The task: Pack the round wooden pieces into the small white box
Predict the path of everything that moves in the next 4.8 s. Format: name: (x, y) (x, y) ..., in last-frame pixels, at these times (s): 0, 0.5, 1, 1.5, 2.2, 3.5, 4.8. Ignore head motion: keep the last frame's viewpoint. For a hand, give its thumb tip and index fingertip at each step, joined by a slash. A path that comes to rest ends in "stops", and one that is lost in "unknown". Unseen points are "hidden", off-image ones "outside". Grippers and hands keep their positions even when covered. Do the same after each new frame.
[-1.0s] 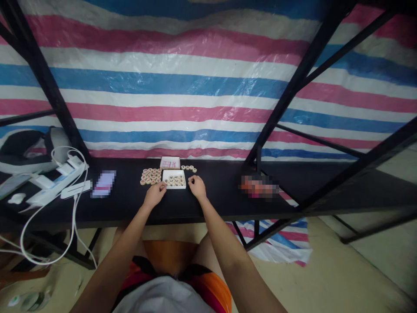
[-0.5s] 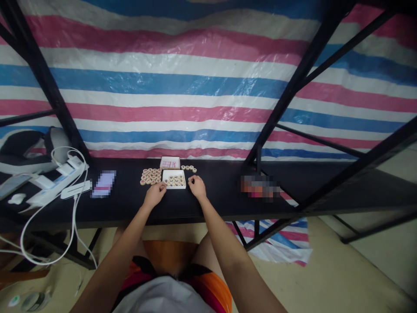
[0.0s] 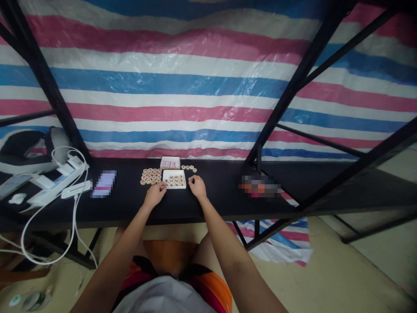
round wooden chess piece: (193, 181) (193, 181) (193, 181) (193, 181) (193, 181) (166, 178) hidden
right hand: (191, 182)/(190, 181) (192, 182)/(190, 181) (191, 181)/(190, 181) (191, 182)/(190, 181) (191, 181)/(190, 181) (165, 176)/(165, 178) (186, 175)/(183, 169)

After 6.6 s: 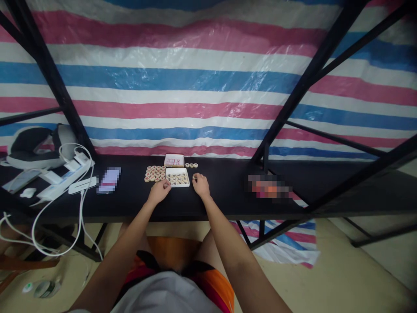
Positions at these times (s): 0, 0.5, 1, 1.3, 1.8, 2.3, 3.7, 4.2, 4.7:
round wooden chess piece: (195, 178) (195, 178) (195, 179) (196, 179) (196, 179) (195, 179) (196, 179) (194, 174) (183, 171)
right hand: (195, 179)/(193, 177) (194, 180)/(193, 178) (194, 180)/(193, 178) (194, 180)/(193, 178) (194, 180)/(193, 178) (194, 180)/(193, 178) (194, 180)/(192, 178) (193, 174)/(191, 173) (184, 172)/(182, 172)

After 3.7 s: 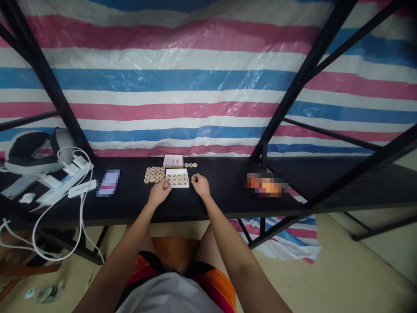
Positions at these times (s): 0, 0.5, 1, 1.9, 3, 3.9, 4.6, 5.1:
round wooden chess piece: (195, 179) (194, 175) (183, 172) hidden hidden hidden hidden hidden
round wooden chess piece: (195, 165) (195, 165) (195, 165) (196, 165) (197, 182) stops
right hand: (194, 180)/(192, 178) (193, 175)/(190, 173) (183, 172)/(181, 173) (196, 172)/(192, 163) (197, 183)/(196, 181) stops

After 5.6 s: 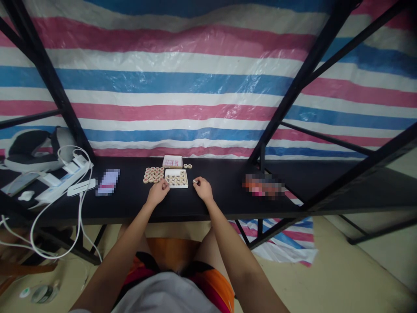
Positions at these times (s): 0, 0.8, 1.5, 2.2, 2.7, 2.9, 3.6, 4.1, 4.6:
round wooden chess piece: (195, 183) (195, 183) (196, 182) (195, 182) (195, 182) (195, 183) (195, 182) (196, 182) (182, 172)
right hand: (196, 183)/(194, 182) (196, 183)/(195, 182) (196, 183)/(195, 182) (196, 183)/(195, 182) (196, 183)/(195, 182) (196, 183)/(194, 182) (196, 183)/(195, 182) (196, 183)/(195, 182) (182, 174)/(181, 172)

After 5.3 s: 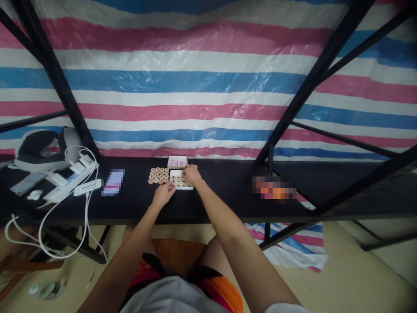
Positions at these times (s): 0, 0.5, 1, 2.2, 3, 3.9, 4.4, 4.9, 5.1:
round wooden chess piece: (191, 166) (191, 166) (191, 166) (191, 166) (195, 169) (174, 172) hidden hidden hidden
right hand: (184, 173)/(183, 173) (199, 174)/(194, 164) (202, 174)/(201, 171) (193, 171)/(190, 166) (194, 170)/(193, 169) (173, 171)/(174, 172) (176, 164)/(179, 160) (171, 166)/(177, 158) (173, 166)/(177, 161)

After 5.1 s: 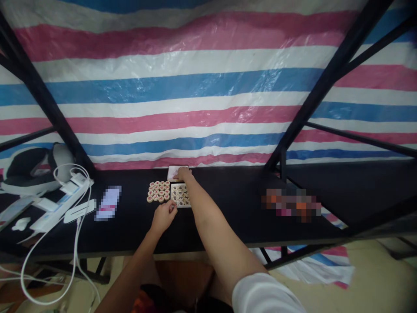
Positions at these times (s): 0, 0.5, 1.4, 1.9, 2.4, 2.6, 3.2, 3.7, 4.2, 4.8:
folded white paper with red print: (177, 173) (179, 168) (192, 207) (187, 209) (186, 209) (185, 209) (184, 209) (181, 208) (181, 207) (182, 211)
left hand: (175, 207)/(176, 208) (175, 207)/(176, 207) (182, 212)/(183, 212) (184, 212)/(183, 207) (180, 211)/(178, 215) (179, 209)/(177, 215) (175, 209)/(179, 204) (179, 212)/(178, 200) (180, 213)/(175, 195) (181, 214)/(181, 204)
right hand: (174, 177)/(179, 171) (180, 165)/(181, 166) (196, 200)/(195, 205) (192, 203)/(189, 209) (192, 207)/(194, 213) (193, 207)/(196, 215) (199, 208)/(187, 203) (188, 213)/(186, 200) stops

